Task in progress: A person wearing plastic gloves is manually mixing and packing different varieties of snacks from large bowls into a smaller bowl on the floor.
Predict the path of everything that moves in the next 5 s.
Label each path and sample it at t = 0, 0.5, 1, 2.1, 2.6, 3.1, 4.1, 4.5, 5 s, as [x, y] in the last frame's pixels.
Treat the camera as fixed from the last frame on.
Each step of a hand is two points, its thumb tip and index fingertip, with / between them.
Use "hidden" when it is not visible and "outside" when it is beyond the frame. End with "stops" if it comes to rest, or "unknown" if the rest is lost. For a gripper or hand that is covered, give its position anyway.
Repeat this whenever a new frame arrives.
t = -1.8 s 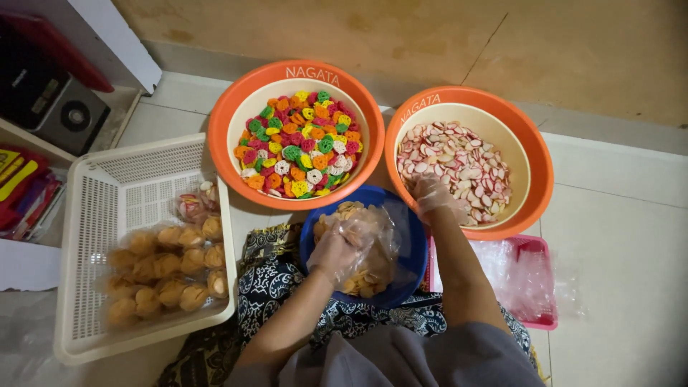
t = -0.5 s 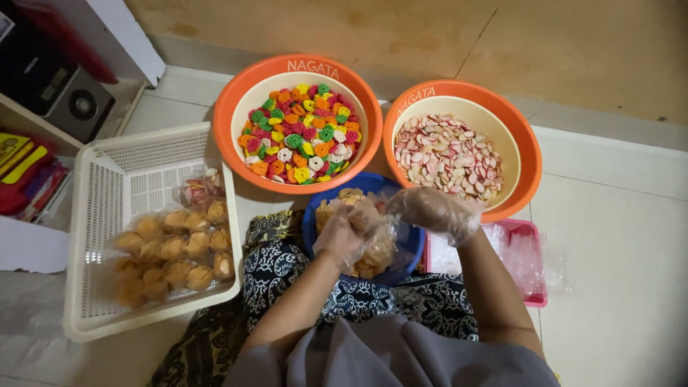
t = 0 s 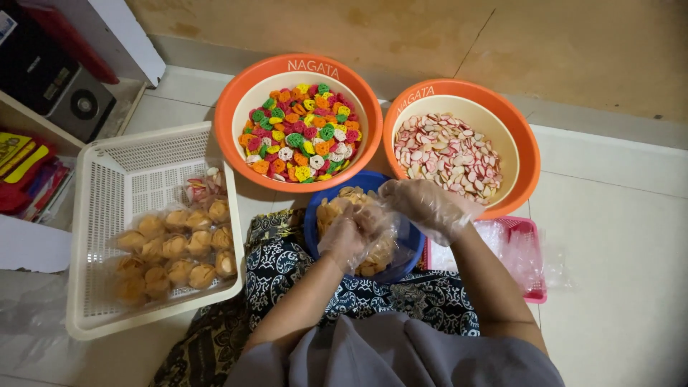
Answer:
left hand: [353, 200]/[359, 210] [358, 205]/[358, 217] [353, 196]/[371, 201] [371, 227]/[348, 201] [367, 212]/[344, 204] [374, 223]/[347, 204] [336, 203]/[348, 212] [337, 199]/[351, 206] [351, 199]/[354, 218]
right hand: [376, 208]/[373, 201] [382, 195]/[380, 188] [382, 180]/[384, 174] [420, 186]/[426, 188] [431, 200]/[432, 190] [443, 177]/[451, 162] [376, 186]/[372, 183] [366, 201]/[373, 197] [368, 209]/[375, 207]

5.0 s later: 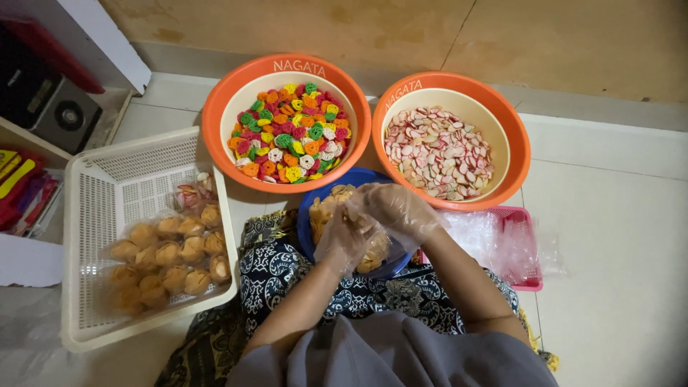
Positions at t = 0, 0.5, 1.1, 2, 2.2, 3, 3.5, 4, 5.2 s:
handful of pink-edged crackers: hidden hidden hidden [426, 173] [431, 174] [395, 176] [376, 180] hidden hidden
left hand: [344, 199]/[347, 218] [347, 197]/[356, 208] [335, 190]/[353, 196] [371, 227]/[346, 207] [341, 196]/[351, 206] [338, 194]/[351, 203] [344, 194]/[351, 206] [341, 197]/[359, 201] [349, 202]/[362, 198]
right hand: [361, 208]/[369, 206] [400, 169]/[398, 165] [406, 188]/[411, 176] [427, 180]/[430, 172] [430, 176]/[432, 174] [389, 180]/[388, 168] [373, 187]/[376, 178] [403, 159]/[408, 151] [410, 168]/[420, 178]

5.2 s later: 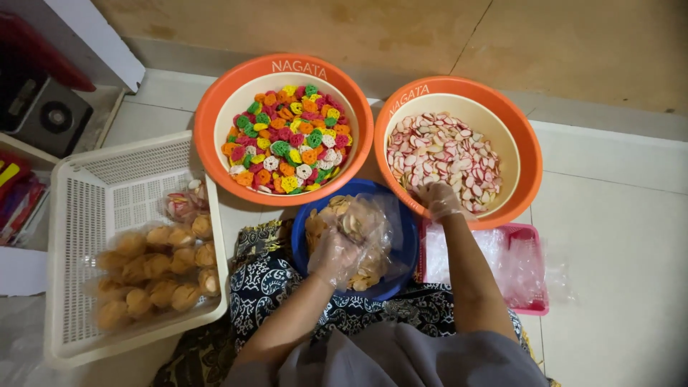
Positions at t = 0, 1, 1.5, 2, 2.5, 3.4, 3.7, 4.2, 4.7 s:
clear plastic bag of crackers: [359, 225] [356, 229] [353, 240] [355, 239] [357, 236] [362, 225] [360, 228] [355, 236] [356, 232]
left hand: [343, 219]/[357, 214] [330, 213]/[349, 213] [328, 224]/[338, 235] [347, 228]/[344, 245] [344, 221]/[342, 235] [338, 216]/[348, 215] [344, 210]/[338, 233] [343, 217]/[334, 243] [339, 215]/[335, 234]
right hand: [409, 185]/[419, 195] [403, 190]/[402, 176] [357, 222]/[349, 207] [364, 211]/[363, 209] [377, 198]/[378, 184] [426, 196]/[416, 195] [420, 195]/[429, 191] [411, 197]/[412, 192] [417, 202]/[424, 196]

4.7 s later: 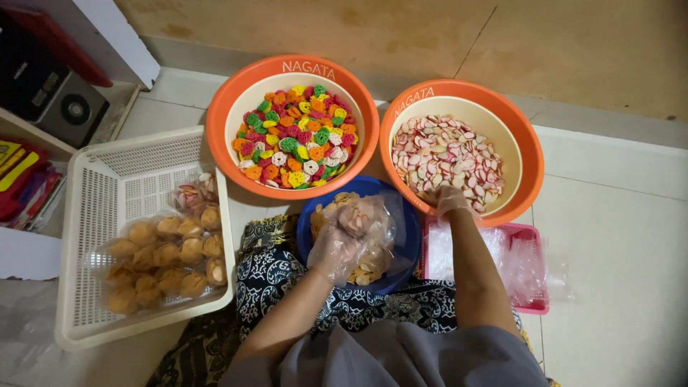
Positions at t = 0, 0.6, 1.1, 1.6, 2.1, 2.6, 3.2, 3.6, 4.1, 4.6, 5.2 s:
left hand: [345, 203]/[341, 221] [353, 203]/[345, 224] [344, 213]/[347, 232] [341, 211]/[354, 224] [344, 206]/[354, 213] [351, 202]/[355, 208] [346, 206]/[351, 214] [347, 208]/[351, 223] [343, 210]/[356, 226] [343, 208]/[359, 214] [357, 203]/[364, 210]
right hand: [421, 199]/[428, 194] [434, 181]/[435, 175] [373, 212]/[364, 206] [385, 187]/[377, 169] [439, 195]/[434, 197] [425, 199]/[422, 198] [433, 179]/[436, 167] [376, 207]/[368, 193] [373, 210]/[361, 194] [440, 186]/[441, 179] [430, 205]/[426, 201]

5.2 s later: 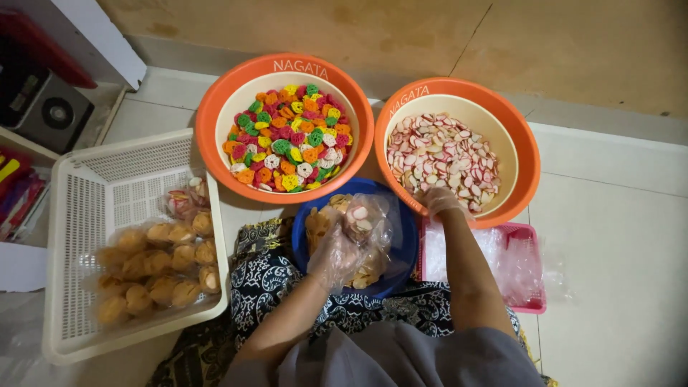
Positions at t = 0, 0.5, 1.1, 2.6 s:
right hand: [424, 206]/[420, 201] [439, 192]/[439, 195] [404, 196]/[398, 184] [436, 175]/[436, 178]

